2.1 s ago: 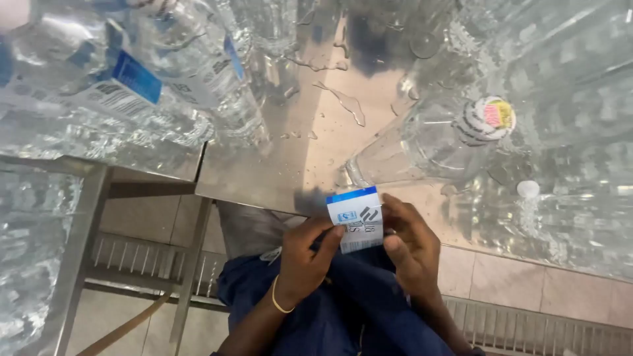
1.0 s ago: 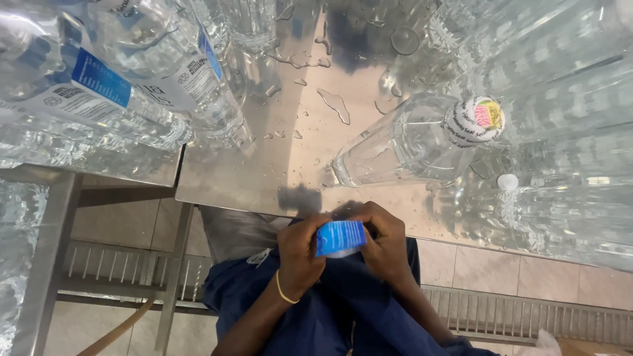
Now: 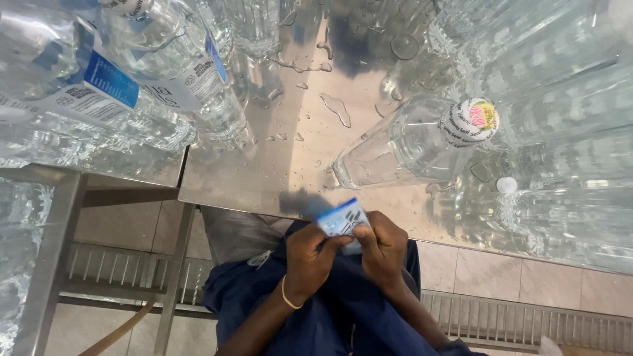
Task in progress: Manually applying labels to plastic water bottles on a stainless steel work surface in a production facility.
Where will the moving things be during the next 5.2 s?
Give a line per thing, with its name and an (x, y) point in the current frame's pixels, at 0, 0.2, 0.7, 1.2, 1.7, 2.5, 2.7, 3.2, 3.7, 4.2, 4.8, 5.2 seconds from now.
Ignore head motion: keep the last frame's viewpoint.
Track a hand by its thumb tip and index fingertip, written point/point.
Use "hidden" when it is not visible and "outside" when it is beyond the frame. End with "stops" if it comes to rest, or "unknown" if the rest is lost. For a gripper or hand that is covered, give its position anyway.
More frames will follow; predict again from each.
blue and white label sleeve: (343, 222) (345, 230) (351, 230) (353, 251) (377, 243) (453, 127) (472, 169) (452, 150) (450, 135) (438, 149) (428, 151) (433, 153)
clear capped water bottle: (410, 143) (410, 143) (410, 143) (410, 143) (410, 143) (410, 143) (410, 143) (403, 139) (406, 137) (398, 139) stops
left hand: (349, 236)/(344, 231) (336, 232)/(342, 238) (332, 232)/(347, 219) (334, 281)/(346, 279) (365, 273)/(376, 261) (366, 248)/(379, 220) (443, 135)/(532, 109) (413, 159)/(444, 146) (396, 162)/(439, 161) (383, 141)/(414, 145) (389, 126)/(416, 135) (394, 156)/(415, 152)
right hand: (358, 226)/(363, 239) (359, 229)/(355, 233) (364, 226)/(352, 218) (370, 217)/(372, 203) (386, 246)/(379, 250) (494, 168)/(475, 126) (501, 201)/(463, 135) (534, 158)/(499, 116) (497, 167)/(494, 149) (498, 170)/(489, 143) (494, 124)/(479, 130) (494, 162)/(478, 157)

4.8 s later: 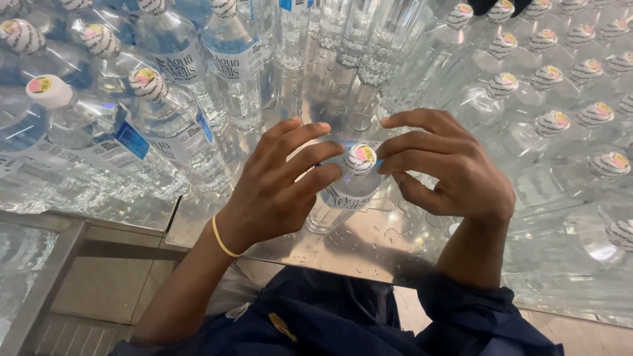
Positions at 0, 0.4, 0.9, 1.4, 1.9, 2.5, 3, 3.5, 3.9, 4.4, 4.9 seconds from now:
left hand: (317, 167)/(335, 173) (324, 188)/(336, 184) (321, 189)/(336, 190) (315, 180)/(331, 180) (317, 182)/(326, 190) (312, 167)/(332, 170) (310, 168)/(321, 178) (308, 188)/(325, 190) (332, 204)/(340, 171) (354, 215)/(347, 144) (346, 207)/(342, 144)
right hand: (392, 166)/(382, 170) (391, 190)/(381, 188) (383, 197)/(375, 197) (393, 178)/(383, 183) (395, 175)/(380, 187) (388, 172)/(376, 168) (392, 181)/(386, 185) (377, 200)/(370, 187) (378, 201)/(372, 194) (374, 211)/(361, 148) (374, 204)/(363, 152)

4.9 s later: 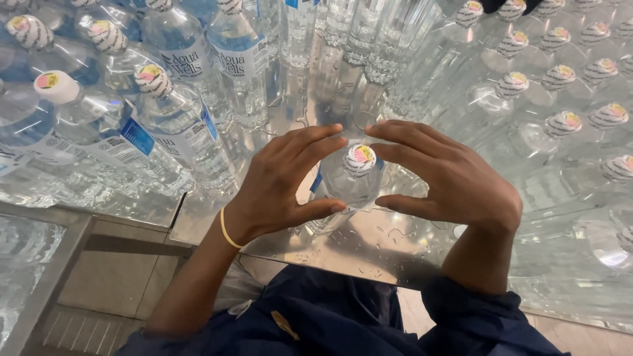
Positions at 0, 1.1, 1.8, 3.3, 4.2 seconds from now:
blue and white label sleeve: (344, 189) (348, 185) (348, 191) (343, 168) (342, 169)
clear capped water bottle: (347, 185) (348, 182) (348, 185) (340, 156) (341, 159)
left hand: (348, 207)/(346, 143) (363, 218)/(330, 119) (351, 219)/(351, 137) (337, 180)/(326, 172) (342, 181)/(320, 169)
right hand: (377, 204)/(367, 151) (388, 176)/(386, 172) (385, 191)/(382, 172) (388, 143)/(374, 145) (379, 145)/(363, 126)

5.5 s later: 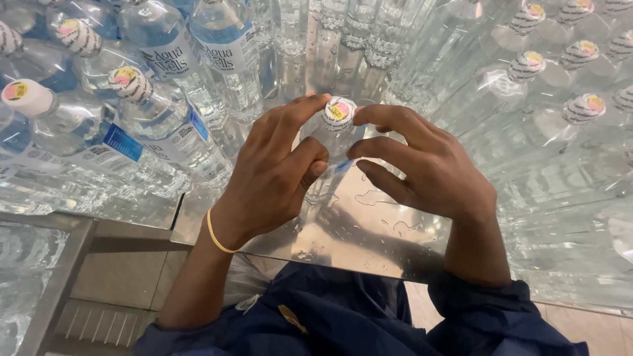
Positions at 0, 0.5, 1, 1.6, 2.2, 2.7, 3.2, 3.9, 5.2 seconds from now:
blue and white label sleeve: (337, 160) (336, 158) (334, 159) (327, 152) (326, 154) (323, 153) (324, 157) (322, 157) (330, 155)
left hand: (325, 158)/(318, 159) (348, 176)/(332, 140) (336, 178)/(307, 90) (304, 149)/(312, 105) (337, 184)/(288, 99) (340, 194)/(301, 116) (321, 183)/(306, 116) (338, 182)/(298, 131) (343, 194)/(308, 126)
right hand: (361, 159)/(354, 153) (367, 157)/(363, 155) (377, 141)/(369, 149) (366, 153)/(351, 155) (374, 139)/(360, 152) (371, 149)/(357, 160) (371, 146)/(360, 157) (375, 143)/(357, 156) (379, 137)/(371, 148)

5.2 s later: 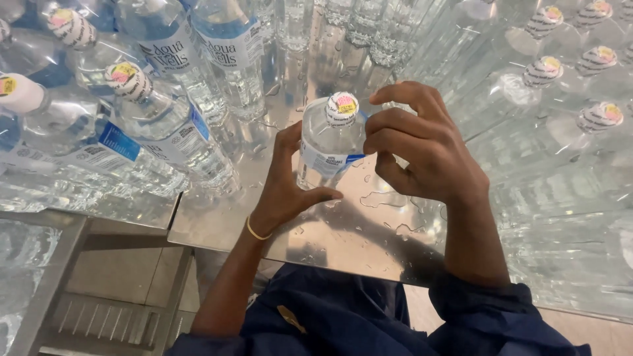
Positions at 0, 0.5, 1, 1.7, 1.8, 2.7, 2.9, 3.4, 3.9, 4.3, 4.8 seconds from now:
left hand: (342, 195)/(308, 124) (322, 165)/(319, 150) (286, 137)/(304, 154) (293, 156)/(324, 159) (285, 158)/(319, 160) (275, 136)/(294, 108) (274, 114)/(302, 106) (272, 105)/(307, 98) (270, 117)/(305, 115) (261, 113)/(285, 124) (318, 156)/(323, 116)
right hand: (382, 138)/(373, 150) (378, 129)/(365, 133) (383, 121)/(368, 128) (386, 128)/(369, 141) (383, 127)/(367, 138) (370, 121)/(354, 105) (368, 121)/(349, 98) (358, 128)/(344, 95) (357, 130)/(340, 101) (359, 126)/(337, 101) (366, 131)/(348, 103)

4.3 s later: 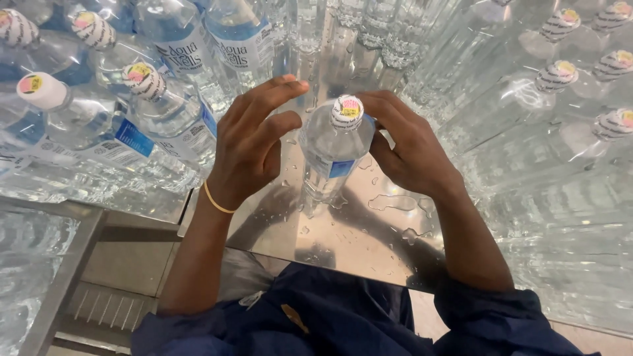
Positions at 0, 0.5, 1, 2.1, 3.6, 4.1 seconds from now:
blue and white label sleeve: (334, 161) (338, 163) (351, 161) (346, 164) (346, 166) (338, 163)
clear capped water bottle: (334, 147) (339, 146) (350, 146) (347, 144) (346, 147) (338, 141)
left hand: (273, 114)/(296, 124) (327, 156)/(333, 117) (351, 133)/(352, 97) (341, 166)/(338, 100) (371, 194)/(286, 120) (378, 156)/(298, 101)
right hand: (369, 127)/(349, 102) (376, 133)/(359, 105) (395, 133)/(388, 145) (377, 152)/(379, 120) (342, 199)/(339, 90) (346, 197)/(325, 160)

